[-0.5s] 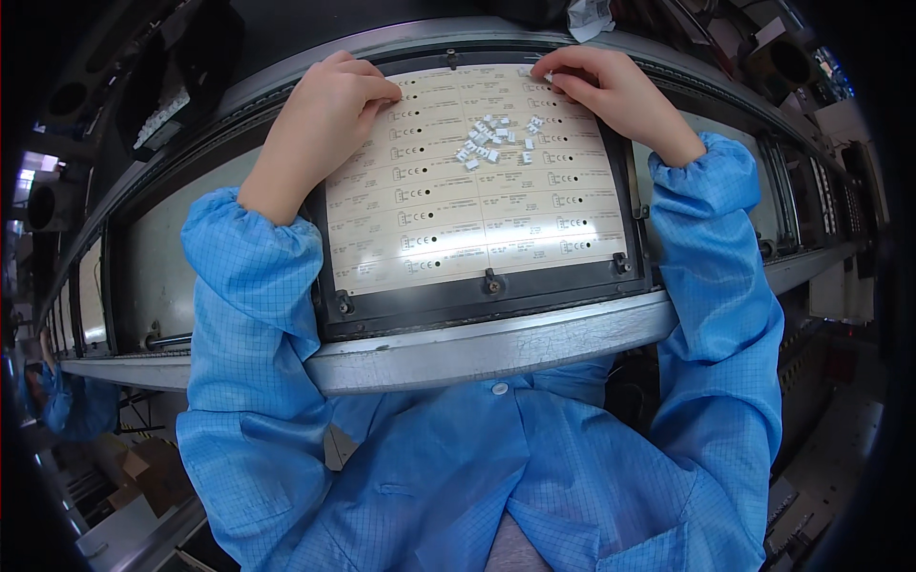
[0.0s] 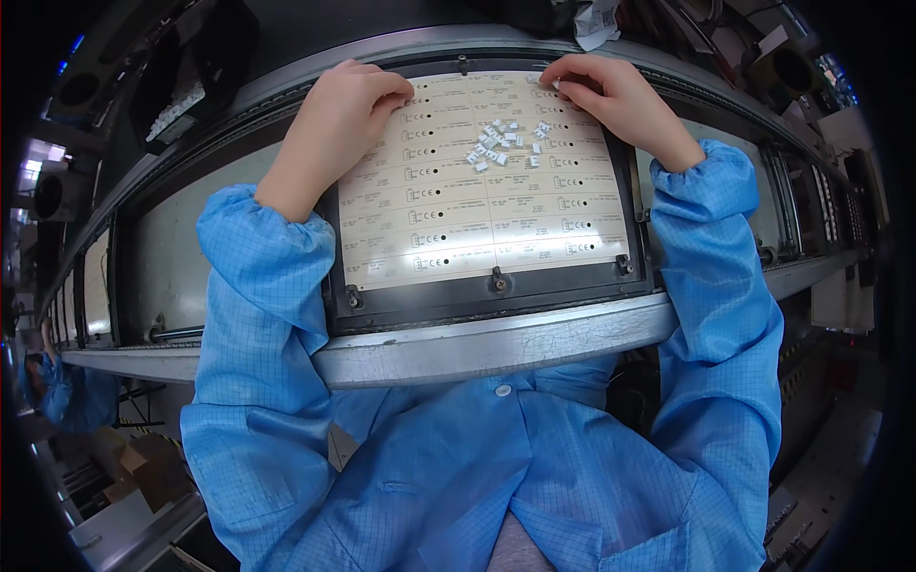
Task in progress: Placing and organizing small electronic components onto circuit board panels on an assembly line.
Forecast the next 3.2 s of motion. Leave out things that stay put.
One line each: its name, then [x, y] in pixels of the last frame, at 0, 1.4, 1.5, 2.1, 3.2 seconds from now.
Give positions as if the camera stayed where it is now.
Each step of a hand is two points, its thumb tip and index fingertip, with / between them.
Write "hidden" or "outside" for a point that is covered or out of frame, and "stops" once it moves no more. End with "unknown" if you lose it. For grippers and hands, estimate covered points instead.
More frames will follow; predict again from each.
small white plastic connector: [557, 83] [551, 86] [550, 87] [539, 92] [556, 84]
small white plastic connector: [481, 167] [481, 167] [481, 167] [476, 160] [409, 110]
left hand: [398, 98]/[405, 89] [471, 159]/[465, 139] [474, 160]/[465, 142] [468, 158]/[465, 146] [401, 111]/[401, 98]

